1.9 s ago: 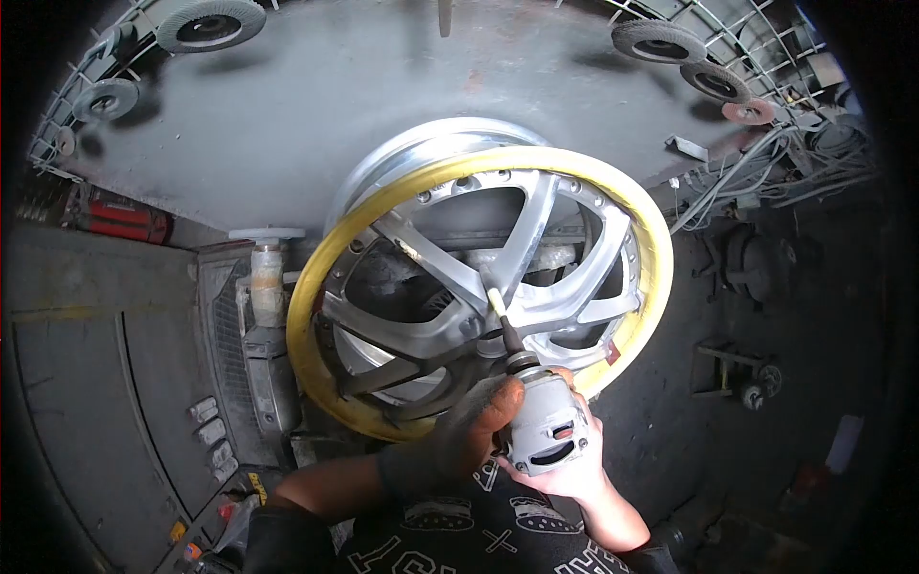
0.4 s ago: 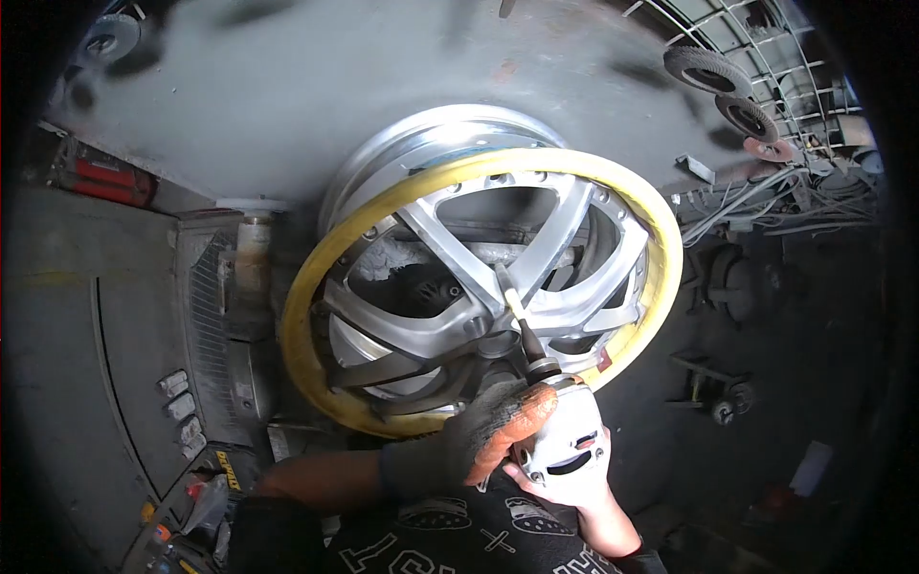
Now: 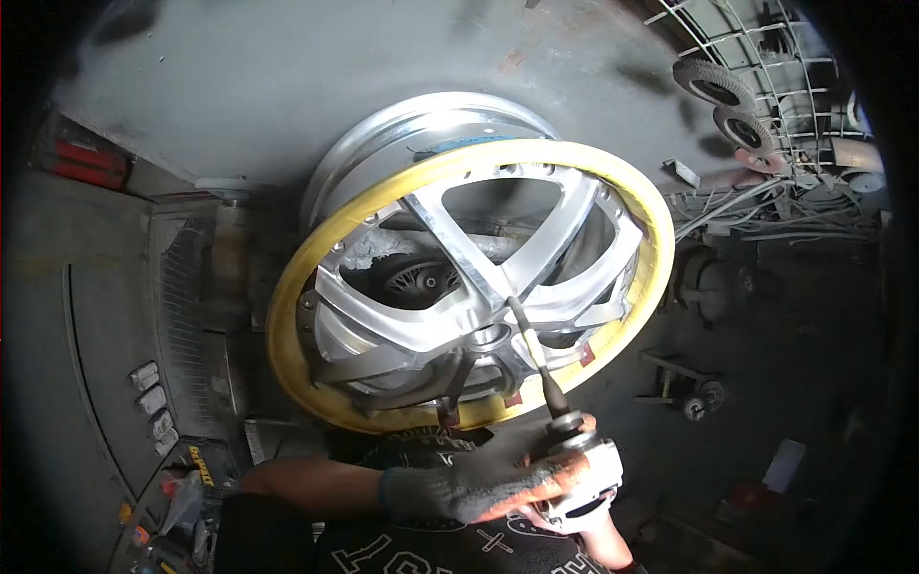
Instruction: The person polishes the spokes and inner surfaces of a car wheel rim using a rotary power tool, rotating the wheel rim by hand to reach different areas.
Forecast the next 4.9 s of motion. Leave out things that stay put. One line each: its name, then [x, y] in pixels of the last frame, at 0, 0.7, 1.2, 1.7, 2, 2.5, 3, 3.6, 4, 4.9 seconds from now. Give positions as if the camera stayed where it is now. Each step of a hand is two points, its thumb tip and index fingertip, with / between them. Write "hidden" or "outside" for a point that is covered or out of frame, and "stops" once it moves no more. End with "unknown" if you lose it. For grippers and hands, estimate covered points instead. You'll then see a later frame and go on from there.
rotary power tool with polishing bit: [577, 468] [572, 438] [556, 439] [564, 450] [556, 421] [538, 398] [548, 423] [565, 486] [558, 459] [569, 469]
left hand: [574, 468]/[597, 431] [563, 416]/[579, 405] [550, 421]/[575, 402] [565, 432]/[585, 416] [545, 392]/[581, 387] [513, 367]/[547, 360] [533, 389]/[565, 384] [564, 482]/[585, 453] [565, 448]/[576, 431] [601, 479]/[601, 442]
right hand: [516, 503]/[550, 448] [507, 484]/[539, 430] [512, 467]/[534, 422] [510, 486]/[559, 417] [508, 467]/[560, 387] [500, 452]/[543, 373] [504, 469]/[553, 388] [515, 526]/[562, 452] [511, 494]/[558, 425] [514, 504]/[552, 436]

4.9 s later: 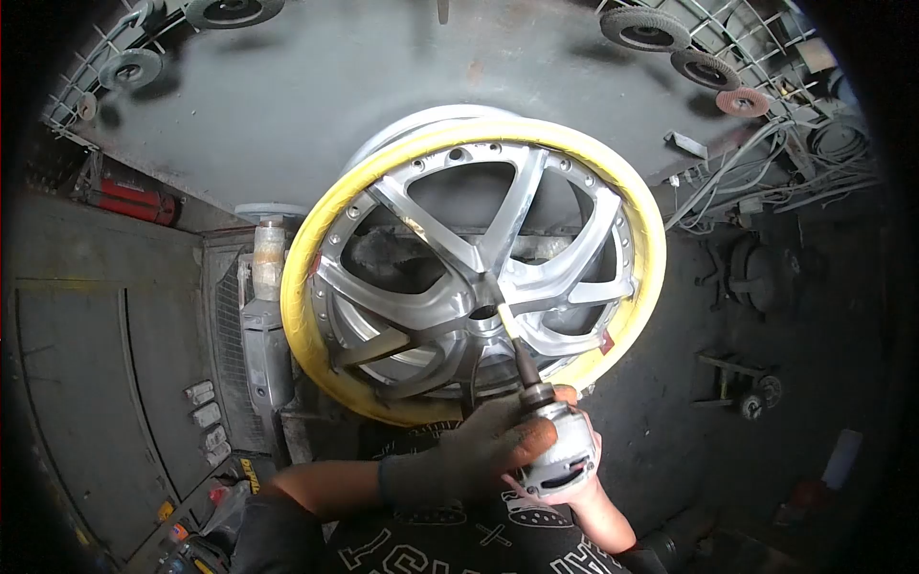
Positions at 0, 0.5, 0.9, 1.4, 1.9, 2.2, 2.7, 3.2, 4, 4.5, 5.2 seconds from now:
rotary power tool with polishing bit: [553, 439] [548, 408] [559, 440] [535, 400] [559, 439] [550, 413] [556, 412] [554, 421] [538, 436] [682, 438] [672, 461]
left hand: [558, 434]/[582, 407] [541, 403]/[560, 377] [565, 432]/[574, 401] [518, 361]/[559, 374] [551, 434]/[573, 411] [533, 386]/[561, 381] [533, 400]/[556, 393] [542, 402]/[568, 394] [515, 409]/[561, 408] [323, 353]/[326, 344] [330, 238]/[308, 242]
right hand: [507, 484]/[545, 410] [498, 452]/[536, 388] [517, 474]/[538, 421] [496, 447]/[540, 367] [533, 456]/[546, 418] [510, 453]/[533, 399] [516, 457]/[537, 405] [517, 458]/[539, 408] [497, 480]/[538, 403] [603, 478]/[659, 409] [598, 493]/[646, 438]

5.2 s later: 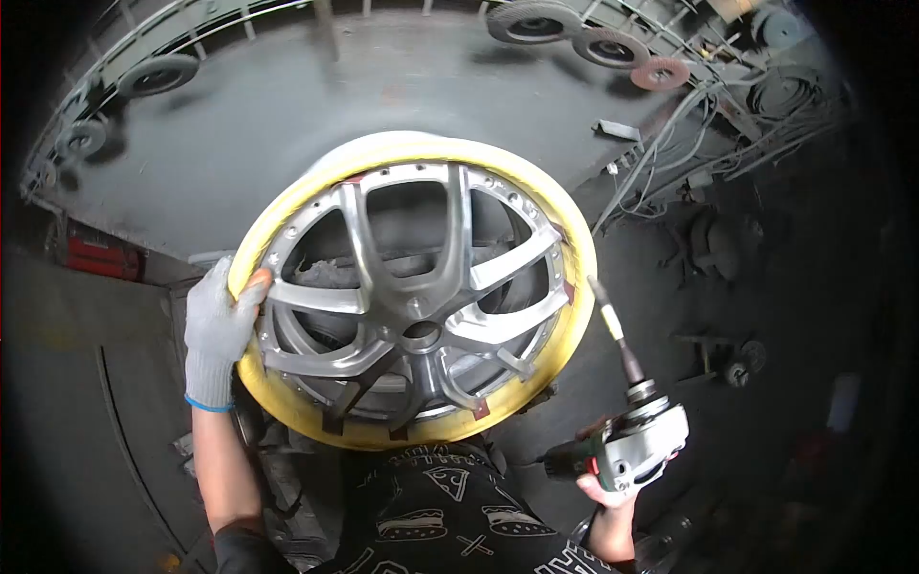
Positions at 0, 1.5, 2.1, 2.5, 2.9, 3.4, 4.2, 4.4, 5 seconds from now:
rotary power tool with polishing bit: [640, 442] [559, 388] [511, 418] [527, 409] [531, 401] [526, 397] [518, 395] [527, 384] [512, 388]
left hand: [266, 273]/[249, 279] [586, 426]/[573, 381] [492, 418]/[518, 421] [517, 445]/[523, 410] [536, 414]/[547, 398] [536, 449]/[544, 392] [515, 406]/[521, 391] [504, 403]/[513, 384] [476, 397]/[495, 387]
right hand: [567, 486]/[608, 424] [544, 457]/[560, 373] [525, 481]/[540, 391] [533, 474]/[549, 384] [523, 479]/[548, 389] [523, 465]/[543, 382] [522, 459]/[538, 376] [534, 450]/[541, 369] [522, 442]/[537, 366]

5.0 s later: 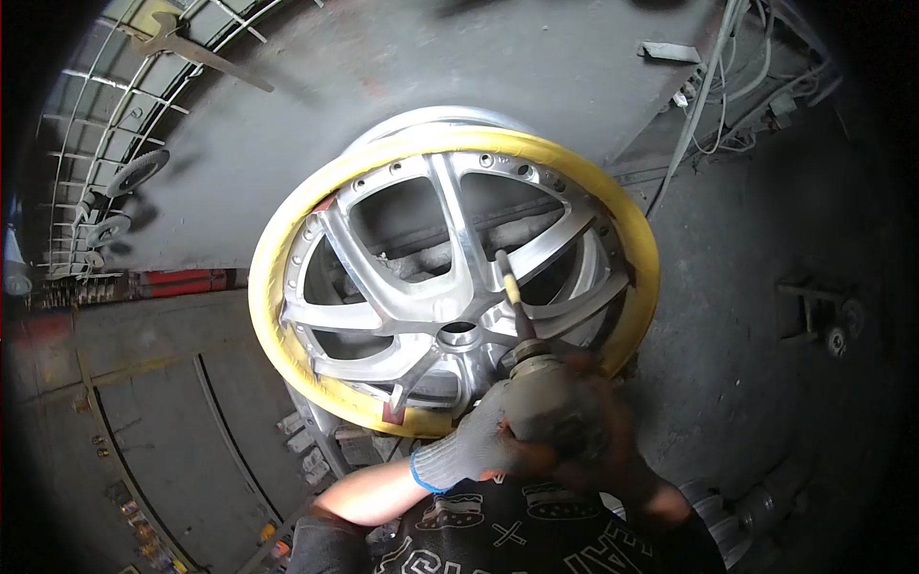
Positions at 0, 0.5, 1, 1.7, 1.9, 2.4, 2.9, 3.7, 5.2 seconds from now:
rotary power tool with polishing bit: [549, 395] [548, 392] [548, 386] [540, 418] [540, 422] [599, 386] [633, 342] [590, 379] [544, 398]
left hand: [517, 397]/[546, 382] [535, 413]/[557, 379] [532, 409]/[552, 378] [520, 404]/[542, 408] [531, 423]/[554, 406] [577, 416]/[589, 370] [594, 356]/[646, 349] [581, 432]/[602, 350] [543, 414]/[563, 366]
right hand: [530, 472]/[563, 382] [534, 466]/[566, 378] [528, 465]/[559, 378] [525, 487]/[565, 397] [529, 490]/[568, 405] [583, 455]/[612, 379] [637, 401]/[642, 333] [576, 452]/[605, 363] [555, 458]/[576, 373]

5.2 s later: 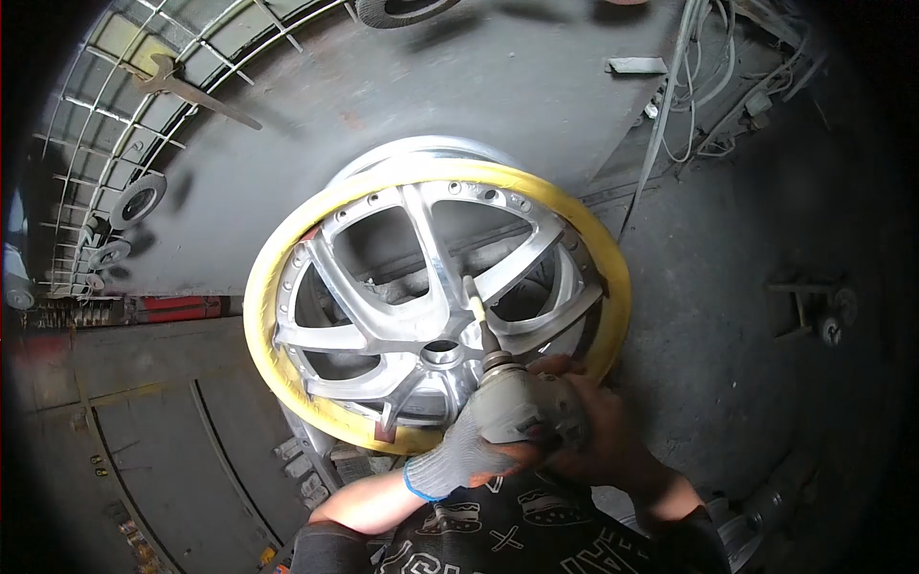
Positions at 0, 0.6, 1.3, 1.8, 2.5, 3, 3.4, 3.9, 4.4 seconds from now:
rotary power tool with polishing bit: [520, 406] [535, 392] [571, 367] [590, 371] [546, 411] [611, 364] [593, 379] [555, 415] [618, 352]
left hand: [520, 421]/[540, 377] [514, 368]/[550, 371] [583, 405]/[596, 345] [565, 368]/[593, 328] [549, 439]/[563, 393] [623, 421]/[630, 356] [595, 399]/[604, 363] [556, 446]/[578, 390] [637, 408]/[639, 328]
right hand: [532, 462]/[548, 381] [539, 453]/[559, 375] [578, 428]/[593, 349] [586, 430]/[606, 348] [552, 465]/[571, 394] [623, 403]/[627, 345] [614, 405]/[618, 359] [559, 448]/[576, 391] [655, 387]/[644, 330]

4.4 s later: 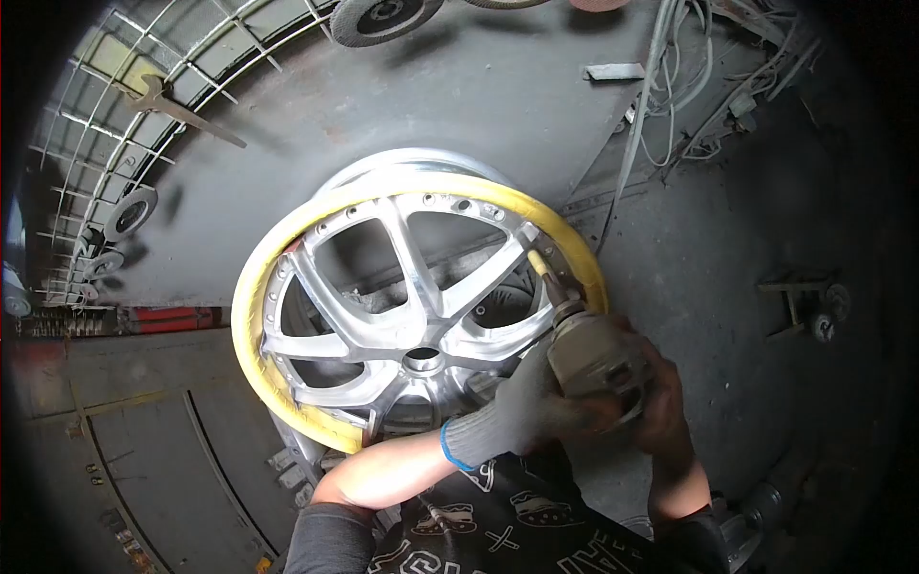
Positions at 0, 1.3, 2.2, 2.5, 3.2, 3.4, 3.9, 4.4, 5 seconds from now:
rotary power tool with polishing bit: [592, 356] [558, 391] [598, 337] [576, 367] [590, 372] [607, 344] [543, 414] [579, 379] [542, 368]
left hand: [610, 411]/[612, 331] [578, 441]/[579, 375] [583, 356]/[581, 326] [598, 418]/[608, 350] [600, 418]/[603, 349] [597, 419]/[622, 318] [561, 450]/[569, 407] [585, 421]/[592, 365] [556, 398]/[571, 353]
right hand: [630, 390]/[619, 334] [580, 419]/[582, 368] [639, 367]/[628, 323] [614, 389]/[607, 344] [601, 414]/[607, 351] [642, 375]/[623, 326] [564, 432]/[564, 391] [579, 429]/[596, 347] [579, 390]/[564, 345]

